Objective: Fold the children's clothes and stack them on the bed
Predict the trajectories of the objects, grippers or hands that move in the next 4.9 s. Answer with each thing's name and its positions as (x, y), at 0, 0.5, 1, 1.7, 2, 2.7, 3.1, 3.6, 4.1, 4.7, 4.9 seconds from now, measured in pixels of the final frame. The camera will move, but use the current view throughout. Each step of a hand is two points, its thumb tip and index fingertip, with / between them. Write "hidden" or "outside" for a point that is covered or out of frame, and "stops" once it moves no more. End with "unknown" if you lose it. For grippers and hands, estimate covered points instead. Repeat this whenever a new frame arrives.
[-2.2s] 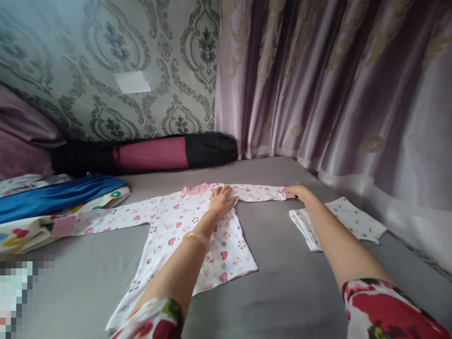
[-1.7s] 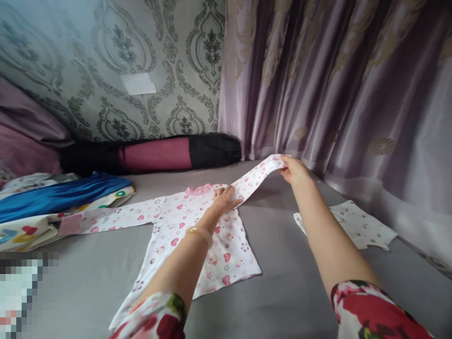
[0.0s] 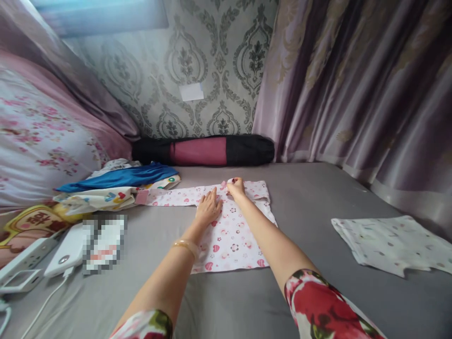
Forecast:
left hand: (220, 201)/(216, 189) (219, 202)/(218, 189) (218, 199)/(214, 188) (217, 199)/(210, 190) (219, 200)/(217, 192) (217, 198)/(214, 191) (221, 200)/(220, 192) (221, 200)/(221, 193) (221, 200)/(219, 193) (227, 210)/(224, 200) (239, 230)/(235, 216)
right hand: (224, 180)/(228, 178) (219, 192)/(215, 191) (236, 187)/(237, 182) (242, 190)/(248, 184) (251, 190)/(258, 183) (251, 189)/(257, 182) (226, 196)/(223, 188) (232, 194)/(235, 186) (251, 191)/(256, 183) (251, 208)/(251, 196) (254, 222)/(256, 207)

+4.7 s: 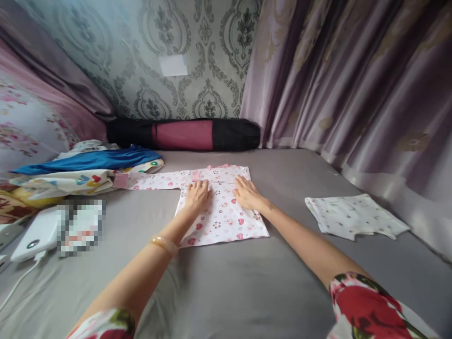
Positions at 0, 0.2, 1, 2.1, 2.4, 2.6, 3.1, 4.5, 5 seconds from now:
left hand: (212, 191)/(209, 183) (223, 209)/(220, 197) (168, 191)/(171, 189) unknown
right hand: (235, 190)/(236, 178) (237, 202)/(240, 189) (242, 201)/(244, 190) (186, 177)/(189, 176) (182, 179)/(189, 173) (176, 182)/(187, 171) (212, 162)/(204, 168) unknown

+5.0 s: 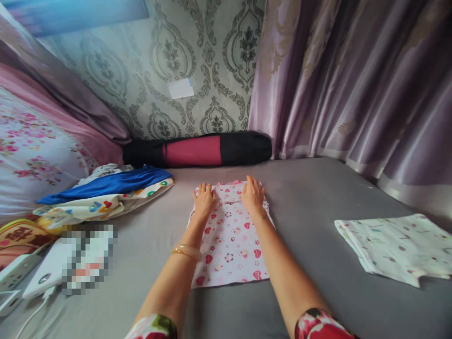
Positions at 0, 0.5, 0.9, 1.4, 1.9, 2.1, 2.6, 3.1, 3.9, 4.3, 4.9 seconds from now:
left hand: (213, 191)/(212, 184) (219, 193)/(218, 185) (221, 194)/(219, 188) (219, 194)/(217, 188) (216, 195)/(211, 189) (211, 192)/(206, 186) (210, 194)/(205, 189) (210, 195)/(205, 189) (227, 253)/(226, 231) (226, 265)/(227, 240) (200, 262)/(202, 238)
right hand: (247, 186)/(245, 178) (223, 196)/(221, 188) (224, 197)/(222, 189) (228, 195)/(228, 187) (234, 193)/(239, 185) (241, 190)/(246, 182) (247, 190)/(253, 184) (245, 191)/(250, 184) (234, 244)/(229, 226) (235, 256)/(230, 234) (259, 253)/(253, 232)

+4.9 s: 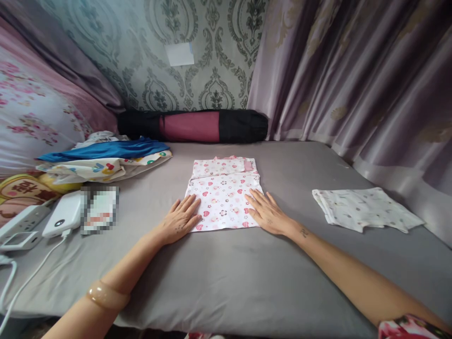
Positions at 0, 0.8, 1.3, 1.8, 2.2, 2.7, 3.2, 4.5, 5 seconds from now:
white and pink patterned child's long-sleeve shirt: (225, 192) (224, 192) (223, 191) (224, 192) (223, 183) (223, 175) stops
left hand: (200, 216)/(201, 200) (196, 229)/(202, 230) (190, 223)/(195, 225) (185, 220)/(191, 221) (185, 192)/(184, 194) (189, 166)/(189, 169) (193, 157)/(194, 160) (218, 164)/(216, 159) (218, 168)/(217, 162)
right hand: (249, 210)/(245, 196) (269, 225)/(258, 224) (273, 221)/(259, 221) (271, 217)/(259, 216) (266, 198)/(264, 201) (256, 167)/(255, 171) (253, 158)/(254, 161) (229, 162)/(228, 158) (221, 169)/(219, 161)

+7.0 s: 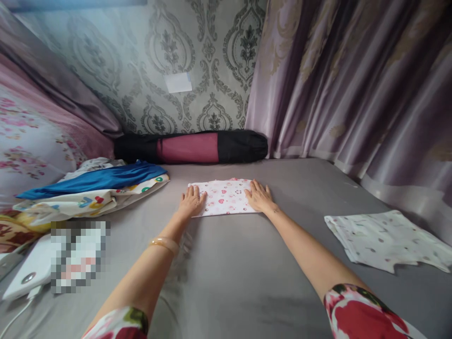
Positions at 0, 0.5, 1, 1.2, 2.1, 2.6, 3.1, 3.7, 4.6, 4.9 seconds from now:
left hand: (205, 194)/(198, 187) (212, 195)/(207, 186) (216, 193)/(211, 186) (223, 195)/(219, 187) (223, 193)/(222, 186) (212, 192)/(208, 186) (205, 200)/(203, 192) (190, 205)/(192, 199) (185, 206)/(186, 198) (181, 206)/(184, 195)
right hand: (246, 190)/(250, 182) (239, 191)/(242, 182) (236, 190)/(239, 181) (233, 190)/(235, 182) (225, 191)/(224, 184) (218, 191)/(218, 183) (216, 193)/(217, 184) (206, 194)/(208, 185) (194, 192)/(197, 185) (189, 192)/(190, 185)

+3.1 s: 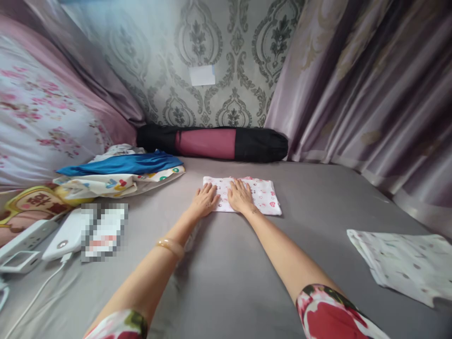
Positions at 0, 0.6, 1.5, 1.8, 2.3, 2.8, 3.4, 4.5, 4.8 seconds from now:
left hand: (218, 196)/(217, 187) (204, 199)/(205, 193) (199, 199)/(200, 192) (195, 198)/(198, 188) (193, 193)/(195, 188) (199, 196)/(201, 187) (207, 202)/(210, 192) stops
right hand: (229, 190)/(230, 181) (220, 190)/(222, 182) (208, 187)/(211, 179) (203, 186)/(204, 179) (198, 188)/(201, 181) (205, 187)/(206, 178) (214, 188)/(214, 180) (238, 192)/(240, 183) (239, 191)/(240, 183)

